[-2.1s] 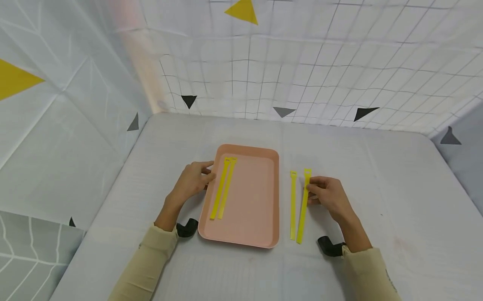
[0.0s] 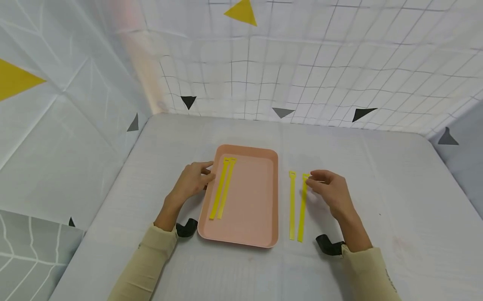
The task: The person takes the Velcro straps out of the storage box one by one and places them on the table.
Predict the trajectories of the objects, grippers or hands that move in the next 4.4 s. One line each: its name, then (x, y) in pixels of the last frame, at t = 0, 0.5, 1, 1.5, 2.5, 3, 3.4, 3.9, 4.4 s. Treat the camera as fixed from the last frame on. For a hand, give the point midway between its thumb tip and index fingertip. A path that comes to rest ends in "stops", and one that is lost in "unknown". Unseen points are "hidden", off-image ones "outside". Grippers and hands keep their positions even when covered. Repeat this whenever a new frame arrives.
right hand: (313, 177) (309, 168) (295, 167) (286, 165) (272, 162) (266, 163) (261, 161) (254, 162) (250, 163)

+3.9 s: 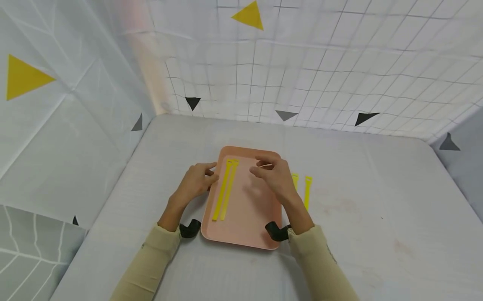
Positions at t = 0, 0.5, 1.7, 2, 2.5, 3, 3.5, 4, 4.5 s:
right hand: (258, 163) (254, 165) (244, 166) (241, 165) (240, 165) (238, 166) (238, 172) (238, 177) (238, 170)

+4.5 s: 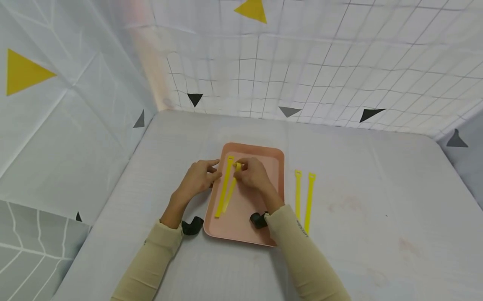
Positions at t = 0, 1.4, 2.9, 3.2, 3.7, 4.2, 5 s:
yellow Velcro strap: (232, 186) (235, 181) (253, 183) (256, 183) (261, 182) (266, 181) (283, 182)
right hand: (240, 168) (245, 157) (261, 157) (264, 157) (270, 155) (275, 156) (292, 157)

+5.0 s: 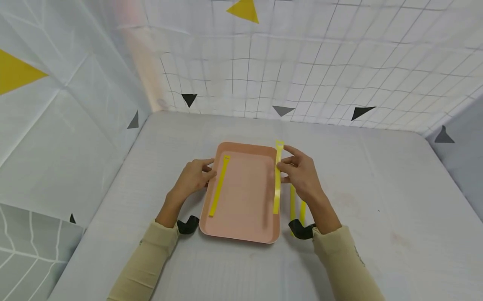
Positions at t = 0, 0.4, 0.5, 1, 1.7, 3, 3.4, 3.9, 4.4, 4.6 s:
yellow Velcro strap: (278, 178) (280, 176) (282, 176) (294, 182) (304, 190) (317, 206) stops
right hand: (286, 154) (290, 155) (291, 155) (302, 159) (312, 168) (325, 182) (324, 183) (322, 187) stops

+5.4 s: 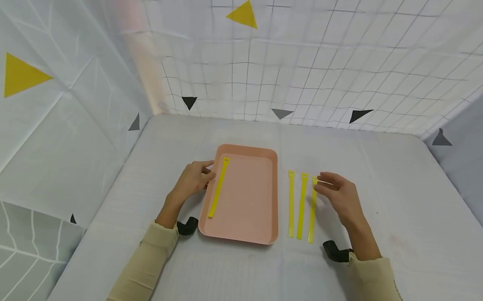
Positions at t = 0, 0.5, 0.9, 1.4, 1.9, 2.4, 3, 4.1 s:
right hand: (321, 179) (315, 174) (310, 172) (302, 170) (293, 169) (289, 170) (282, 168) (272, 166)

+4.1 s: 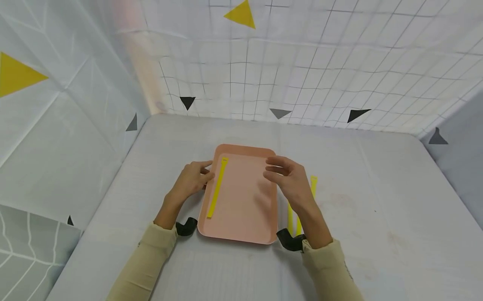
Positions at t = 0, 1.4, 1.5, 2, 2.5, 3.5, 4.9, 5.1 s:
right hand: (270, 167) (257, 162) (256, 162) (252, 162) (246, 163) (236, 162) (230, 164) (230, 163)

